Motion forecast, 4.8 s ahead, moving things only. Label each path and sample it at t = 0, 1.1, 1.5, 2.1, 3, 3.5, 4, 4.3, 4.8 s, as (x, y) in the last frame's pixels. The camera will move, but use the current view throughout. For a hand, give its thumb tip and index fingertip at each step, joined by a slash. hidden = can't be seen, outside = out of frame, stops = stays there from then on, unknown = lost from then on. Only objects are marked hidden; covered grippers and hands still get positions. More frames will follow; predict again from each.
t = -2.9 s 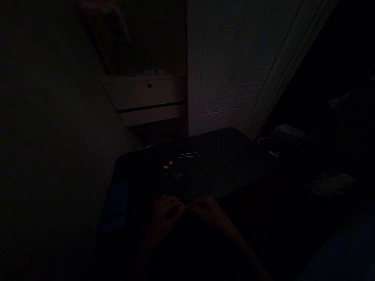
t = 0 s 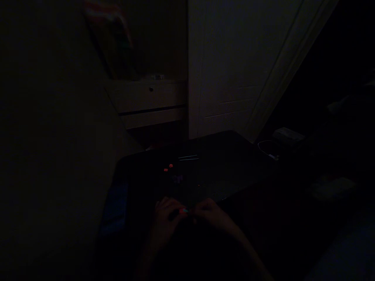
left hand: (183, 212)/(186, 211) (185, 217)/(186, 209) (185, 215)/(185, 212) (184, 215)/(185, 212) (182, 212)/(179, 211) (183, 211)/(182, 210) (182, 211)/(182, 209) (181, 211)/(181, 209) (179, 210)/(179, 206)

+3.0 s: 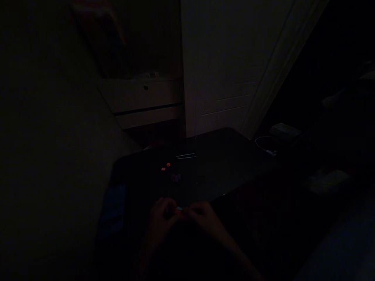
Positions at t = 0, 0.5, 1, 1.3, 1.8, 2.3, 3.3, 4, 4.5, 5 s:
right hand: (183, 209)/(185, 220) (185, 208)/(191, 219) (183, 209)/(190, 219) (184, 208)/(191, 220) (184, 205)/(189, 219) (184, 205)/(189, 219) (177, 213)/(180, 227) (178, 212)/(181, 225) stops

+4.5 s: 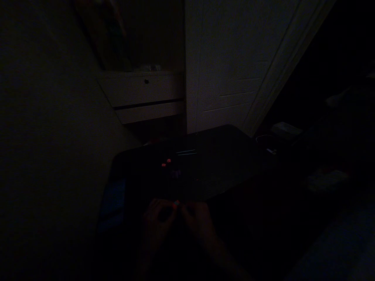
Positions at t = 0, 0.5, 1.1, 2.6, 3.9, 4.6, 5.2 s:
left hand: (174, 206)/(174, 209) (174, 205)/(177, 203) (177, 207)/(179, 205) (177, 212)/(179, 200) (176, 207)/(177, 208) stops

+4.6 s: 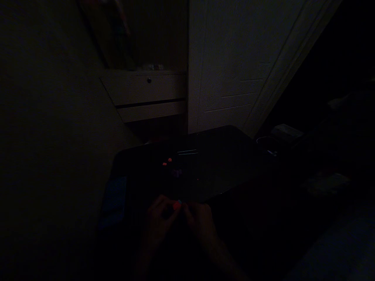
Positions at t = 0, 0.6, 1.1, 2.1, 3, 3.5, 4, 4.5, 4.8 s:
right hand: (184, 204)/(182, 215) (181, 208)/(185, 221) (180, 208)/(183, 220) (180, 213)/(188, 222) (187, 207)/(192, 216) (184, 206)/(189, 215) (183, 204)/(188, 211) (182, 205)/(184, 210) (184, 205)/(188, 213)

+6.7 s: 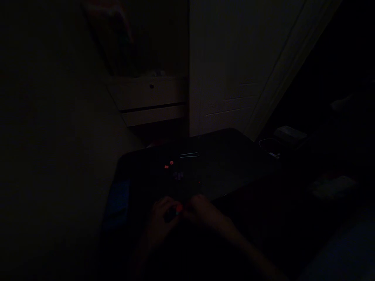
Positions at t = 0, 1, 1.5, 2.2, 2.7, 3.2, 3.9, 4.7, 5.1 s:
right hand: (183, 214)/(186, 220) (185, 205)/(190, 213) (185, 205)/(190, 211) (187, 206)/(192, 212) (185, 203)/(190, 209) (184, 203)/(188, 209) (182, 205)/(186, 211) stops

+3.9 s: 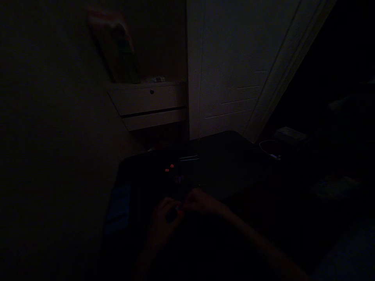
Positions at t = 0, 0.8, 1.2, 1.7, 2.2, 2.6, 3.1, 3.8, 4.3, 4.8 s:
small dark red part with silver tip: hidden hidden hidden hidden (185, 195) (185, 200) (186, 208) (186, 207) (186, 207) (189, 203)
right hand: (183, 208)/(187, 213) (183, 210)/(187, 215) (183, 208)/(187, 214) (185, 209)/(189, 214) (187, 194)/(191, 205) (186, 204)/(190, 211) (186, 208)/(189, 222) (185, 211)/(186, 222) (187, 208)/(187, 220) (190, 203)/(191, 218)

